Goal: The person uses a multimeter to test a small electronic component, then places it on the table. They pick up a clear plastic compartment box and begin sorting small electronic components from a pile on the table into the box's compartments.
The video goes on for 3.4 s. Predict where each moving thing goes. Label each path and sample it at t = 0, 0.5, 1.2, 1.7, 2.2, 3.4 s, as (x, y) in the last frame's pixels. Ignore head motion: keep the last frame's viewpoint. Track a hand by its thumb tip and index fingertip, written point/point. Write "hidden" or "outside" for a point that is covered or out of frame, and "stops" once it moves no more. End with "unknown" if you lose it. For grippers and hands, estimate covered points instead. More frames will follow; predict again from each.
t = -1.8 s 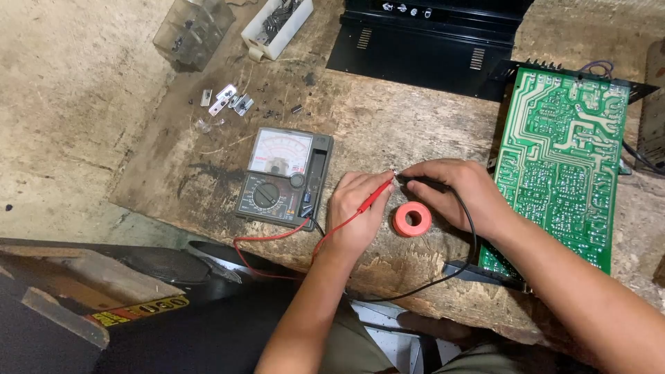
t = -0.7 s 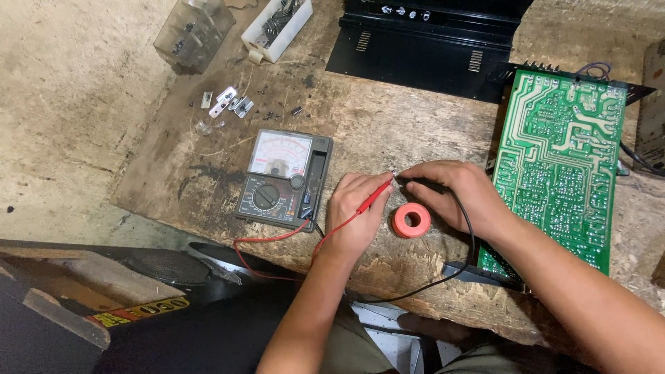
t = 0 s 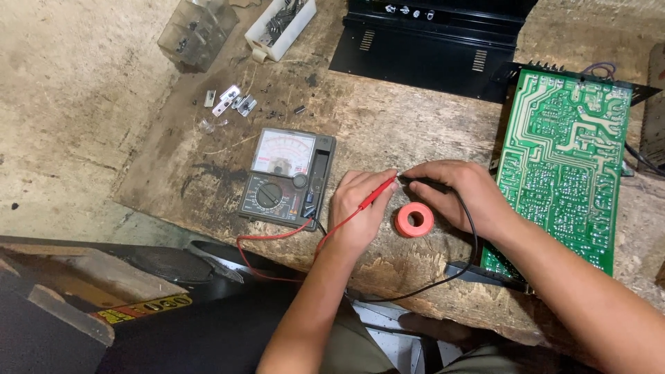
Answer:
red multimeter probe: (376, 193) (377, 194) (347, 186) (337, 195) (353, 192) (359, 190)
black multimeter probe: (428, 182) (429, 183) (394, 207) (391, 215) (390, 209) (389, 210)
small black transistor: (399, 175) (400, 176) (391, 170) (499, 186) outside outside
left hand: (394, 184)/(399, 174) (393, 184)/(398, 175) (367, 170)/(367, 162) (364, 172)/(363, 162) (372, 171)/(376, 163) (373, 171)/(377, 164)
right hand: (413, 187)/(405, 177) (414, 187)/(405, 178) (394, 216)/(366, 206) (396, 171)/(400, 169) outside unknown

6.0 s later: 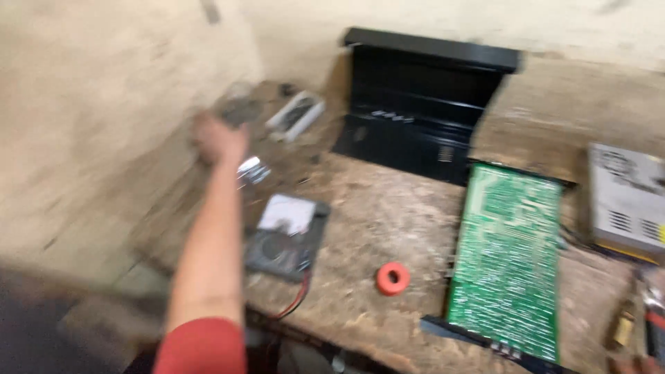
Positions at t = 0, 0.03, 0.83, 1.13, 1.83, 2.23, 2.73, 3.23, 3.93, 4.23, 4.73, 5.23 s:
clear plastic compartment box: (237, 109) (232, 110) (369, 252) (356, 313) (398, 332) (407, 301) (417, 304) (417, 304) (411, 291) (409, 281) (419, 301) (385, 263)
green circuit board with black panels: (506, 260) (506, 260) (508, 261) (519, 246) (512, 210) (510, 208) (513, 215) stops
orange solder spool: (393, 278) (393, 278) (393, 278) (393, 278) (393, 278) (393, 278) (393, 278) (375, 255) (384, 277) stops
small crumpled plastic bag: hidden hidden (389, 222) (372, 274) (415, 296) (419, 271) (418, 272) (418, 272) (415, 260) (411, 251) (432, 268) (456, 289)
bunch of small electronic components: hidden hidden (352, 266) (346, 324) (387, 346) (399, 314) (415, 320) (415, 320) (408, 307) (406, 296) (412, 315) (383, 276)
left hand: (244, 124)/(198, 115) (243, 126)/(199, 115) (375, 287)/(335, 261) (365, 342)/(329, 318) (411, 372)/(368, 340) (425, 338)/(378, 313) (390, 285)/(377, 251) (373, 266)/(371, 261) (419, 340)/(396, 298) (437, 327)/(391, 284) (428, 345)/(407, 307) (399, 308)/(371, 270)
right hand: (605, 363)/(610, 339) (605, 363)/(610, 339) outside/(557, 354) (571, 351)/(590, 340) (553, 302)/(575, 300) (558, 300)/(577, 293) (516, 302)/(527, 288) (465, 318)/(450, 311) (461, 314)/(454, 305) (441, 321)/(435, 308) (442, 279)/(449, 275) (467, 304)/(479, 312)

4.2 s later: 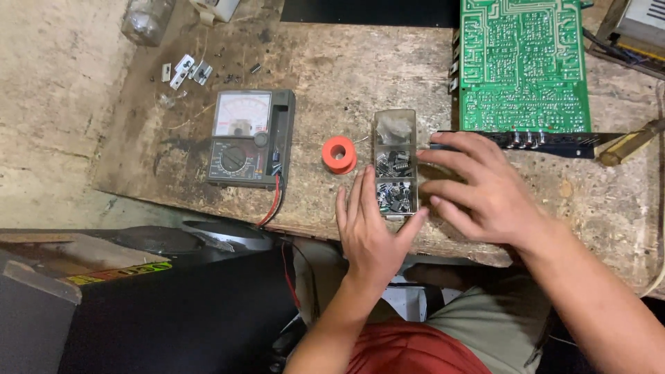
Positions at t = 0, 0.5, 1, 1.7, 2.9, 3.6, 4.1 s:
clear plastic compartment box: (396, 163) (407, 183) (364, 148) (380, 129) (382, 177) (408, 173) (417, 180)
small crumpled plastic bag: (394, 128) (420, 144) (452, 164) (446, 171) (450, 171) hidden hidden
bunch of small electronic components: (394, 181) (400, 198) (362, 159) hidden hidden (372, 143) (372, 143)
left hand: (427, 206)/(369, 170) (418, 227)/(387, 192) (382, 195)/(341, 159) (388, 181)/(404, 171) (393, 228)/(342, 219) (405, 224)/(395, 221) (429, 229)/(393, 224)
right hand: (430, 199)/(422, 187) (428, 152)/(437, 145) (462, 176)/(477, 181) (458, 170)/(474, 175) (469, 162)/(471, 153) (415, 207)/(407, 171) (430, 184)/(423, 173)

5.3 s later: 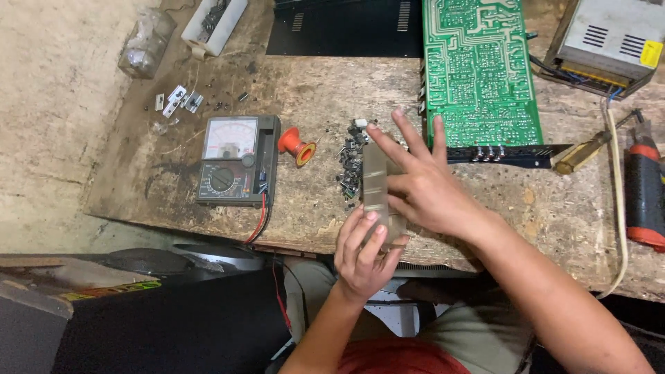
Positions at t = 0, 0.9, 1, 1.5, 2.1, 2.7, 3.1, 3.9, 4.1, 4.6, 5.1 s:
clear plastic compartment box: (382, 192) (383, 192) (382, 190) (387, 186) (386, 188) (385, 189) (303, 188) (320, 184) (323, 187) (379, 198) (383, 199)
small black transistor: hidden (452, 172) (461, 171) (475, 167) (484, 159) (469, 163) hidden hidden hidden hidden hidden
small black transistor: hidden hidden hidden hidden hidden hidden hidden hidden (401, 160) (414, 162) (409, 170)
left hand: (405, 238)/(382, 230) (400, 234)/(362, 225) (400, 233)/(361, 225) (404, 231)/(367, 223) (401, 233)/(366, 226) (401, 233)/(368, 227) (323, 232)/(271, 226) (339, 232)/(291, 220) (337, 235)/(291, 222) (382, 253)/(334, 227) (384, 252)/(338, 226)
right hand: (382, 202)/(378, 197) (452, 172)/(447, 168) (467, 172)/(459, 166) (479, 168)/(474, 163) (488, 161)/(490, 139) (472, 164)/(478, 149) (507, 90)/(511, 70) (390, 175)/(387, 169) (407, 162)/(405, 157) (418, 165)/(422, 131) (413, 177)/(416, 164)

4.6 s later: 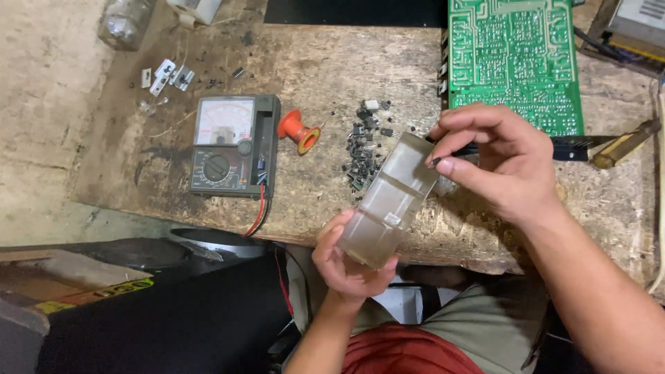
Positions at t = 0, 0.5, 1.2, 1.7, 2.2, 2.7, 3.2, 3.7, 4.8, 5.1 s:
clear plastic compartment box: (390, 199) (394, 200) (324, 185) (315, 179) (314, 179) (319, 180) (321, 180) (366, 191) (342, 183) (343, 182)
small black transistor: (433, 162) (427, 171) (305, 238) (297, 227) (298, 228) (301, 226) (304, 227) hidden (327, 232) (329, 231)
small black transistor: hidden hidden hidden hidden (399, 166) (418, 171) (428, 183) hidden (335, 227) (330, 226)
small black transistor: hidden hidden hidden hidden hidden hidden hidden hidden (374, 200) (348, 218)
left hand: (391, 262)/(337, 232) (394, 260)/(343, 231) (339, 248)/(277, 234) (335, 228)/(273, 219) (331, 233)/(278, 221) (334, 233)/(281, 220) (336, 233)/(281, 221) (380, 248)/(324, 231) (360, 234)/(303, 218) (360, 232)/(303, 218)
right hand: (437, 166)/(445, 125) (431, 179)/(435, 164) (414, 171)/(406, 175) (373, 210)/(370, 211) (405, 173)/(402, 157) (422, 176)/(417, 162) (431, 192)/(425, 178) (366, 232)/(357, 220) (384, 207)/(375, 202) (350, 221)/(339, 220)

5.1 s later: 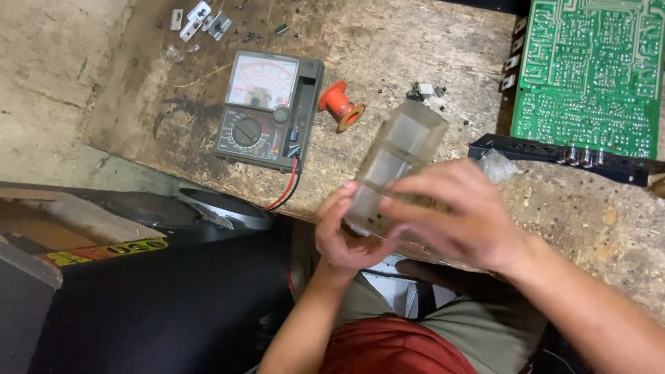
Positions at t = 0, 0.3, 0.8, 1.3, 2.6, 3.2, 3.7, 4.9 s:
clear plastic compartment box: (395, 168) (377, 162) (372, 163) (373, 163) (378, 162) (379, 162) (378, 161) (374, 170)
small black transistor: (371, 219) (359, 217) (356, 217) (356, 216) (362, 215) (363, 215) (362, 214) (359, 222)
small black transistor: (392, 207) (361, 222) (357, 223) (357, 222) (364, 221) (365, 221) (364, 221) hidden
small black transistor: hidden hidden hidden hidden (459, 187) (459, 188) (457, 189) (496, 154)
left hand: (402, 224)/(346, 200) (381, 223)/(326, 201) (380, 223)/(322, 201) (381, 222)/(323, 202) (384, 222)/(329, 200) stops
right hand: (398, 212)/(389, 210) (423, 197)/(414, 183) (414, 187)/(413, 175) (415, 197)/(411, 185) (459, 187)/(510, 128) (458, 187)/(513, 127) (457, 190)/(511, 129) (511, 150)/(506, 151)

